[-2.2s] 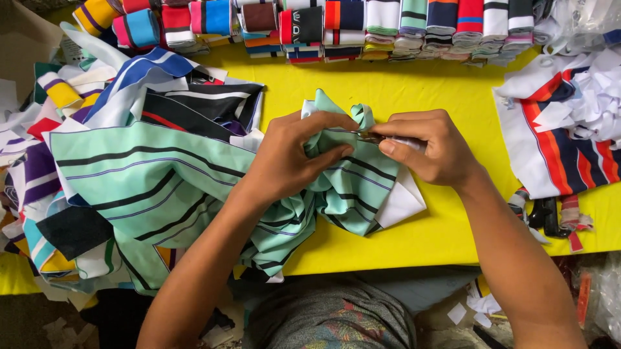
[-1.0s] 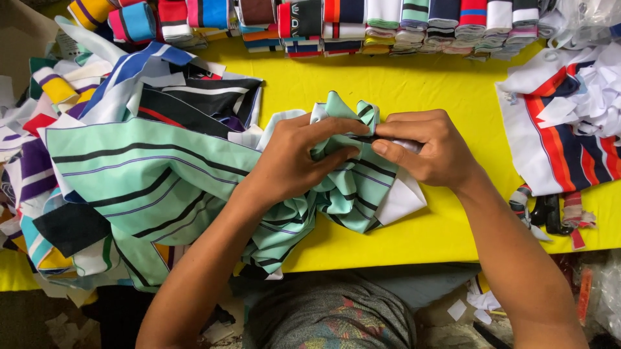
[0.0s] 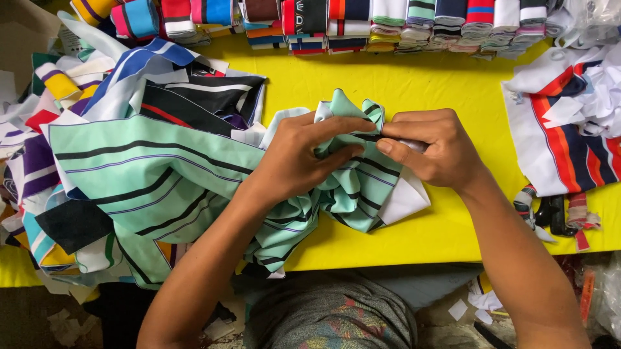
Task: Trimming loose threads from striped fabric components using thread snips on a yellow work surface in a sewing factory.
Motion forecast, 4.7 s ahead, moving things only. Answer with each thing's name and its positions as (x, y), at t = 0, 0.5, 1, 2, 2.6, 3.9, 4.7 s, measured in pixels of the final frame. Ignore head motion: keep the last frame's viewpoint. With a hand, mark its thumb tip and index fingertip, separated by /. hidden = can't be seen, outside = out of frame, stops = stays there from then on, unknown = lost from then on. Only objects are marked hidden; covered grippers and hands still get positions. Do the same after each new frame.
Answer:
thread snips: (391, 140) (390, 141) (390, 141) (389, 143) (389, 144) (389, 143) (436, 123)
left hand: (358, 151)/(373, 124) (361, 152)/(377, 125) (364, 150)/(382, 121) (361, 153)/(381, 122) (359, 153)/(379, 122) (361, 153)/(380, 113) (336, 113)/(340, 85)
right hand: (382, 139)/(366, 133) (382, 139)/(367, 137) (379, 139)/(369, 141) (374, 140)/(371, 148) (374, 143)/(370, 149) (375, 142)/(365, 139) (396, 129)/(400, 134)

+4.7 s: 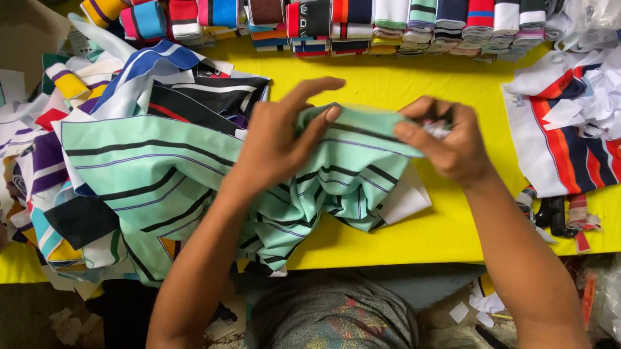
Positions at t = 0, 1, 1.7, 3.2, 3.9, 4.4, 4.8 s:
thread snips: (437, 126) (439, 113) (438, 104) (394, 136) stops
left hand: (338, 115)/(343, 88) (336, 142)/(367, 138) (356, 140)/(373, 126) (359, 146)/(355, 131) (355, 139)/(364, 122) (356, 141)/(369, 118) (358, 143)/(372, 122)
right hand: (397, 131)/(401, 136) (402, 112)/(400, 115) (402, 94)/(407, 82) (393, 138)/(378, 134) stops

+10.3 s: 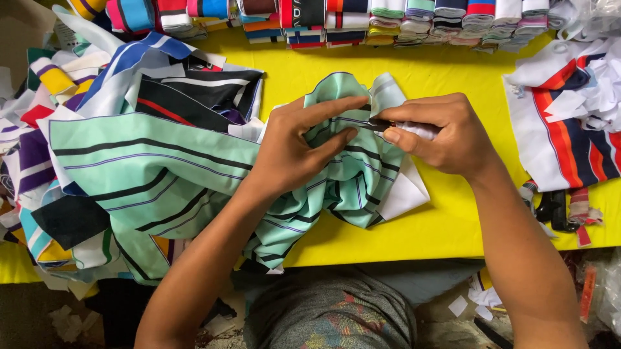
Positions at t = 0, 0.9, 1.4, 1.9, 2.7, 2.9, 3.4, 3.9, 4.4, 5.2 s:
right hand: (385, 129)/(375, 120) (381, 129)/(369, 121) (381, 127)/(369, 121) (379, 128)/(369, 123) (379, 129)/(369, 126) (377, 129)/(367, 126) (378, 129)/(369, 127) (377, 128)/(369, 128) (372, 133)/(367, 133) (373, 135)/(368, 136)

